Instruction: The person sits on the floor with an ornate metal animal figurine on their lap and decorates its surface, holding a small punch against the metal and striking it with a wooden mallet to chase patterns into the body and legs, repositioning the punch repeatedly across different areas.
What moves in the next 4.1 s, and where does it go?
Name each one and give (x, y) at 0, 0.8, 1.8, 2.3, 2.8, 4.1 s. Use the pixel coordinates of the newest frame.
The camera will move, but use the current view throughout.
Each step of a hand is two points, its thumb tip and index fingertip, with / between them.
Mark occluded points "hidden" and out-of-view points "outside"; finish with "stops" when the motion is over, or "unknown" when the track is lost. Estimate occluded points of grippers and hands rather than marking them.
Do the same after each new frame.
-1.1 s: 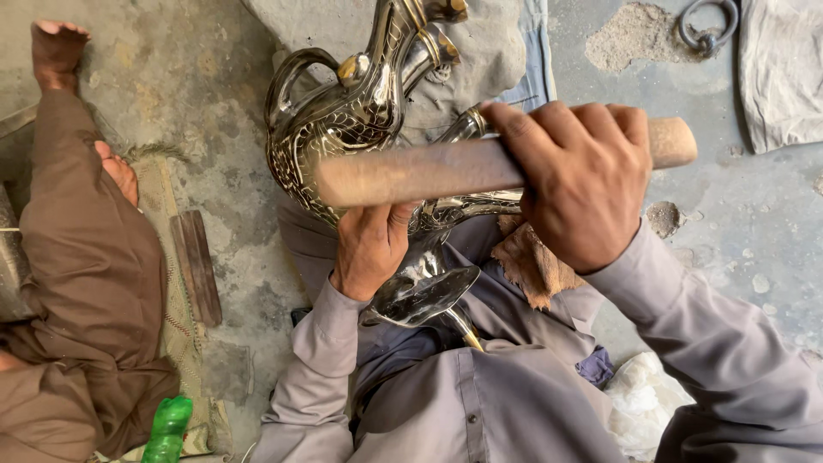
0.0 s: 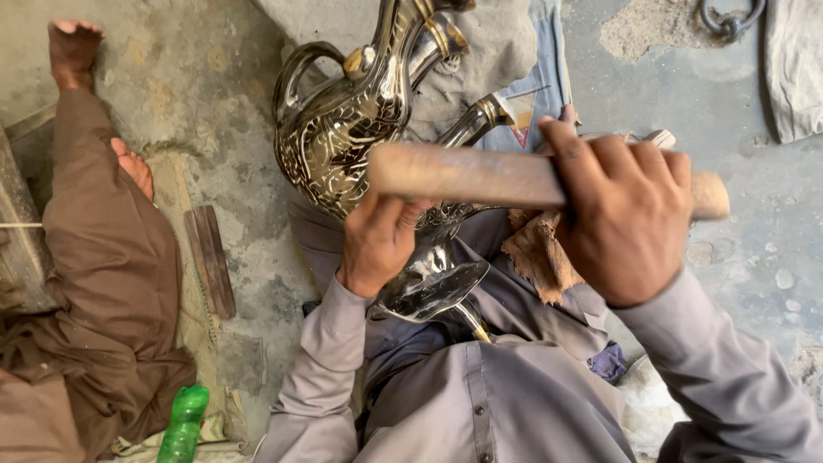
wooden mallet stick: (547, 181) (500, 85) (444, 81) (442, 87) (387, 107) (473, 54)
small metal punch: hidden (351, 146) (366, 157) (363, 158) hidden (330, 135)
left hand: (414, 200)/(406, 179) (388, 147)/(365, 139) (385, 149)/(372, 153) (382, 151)/(370, 155) (386, 155)/(374, 155) (353, 134)/(330, 115)
right hand: (576, 183)/(555, 122) (542, 142)/(554, 57) (472, 79)/(431, 31) (475, 82)/(432, 40) (470, 103)/(445, 58) (525, 44)/(493, 20)

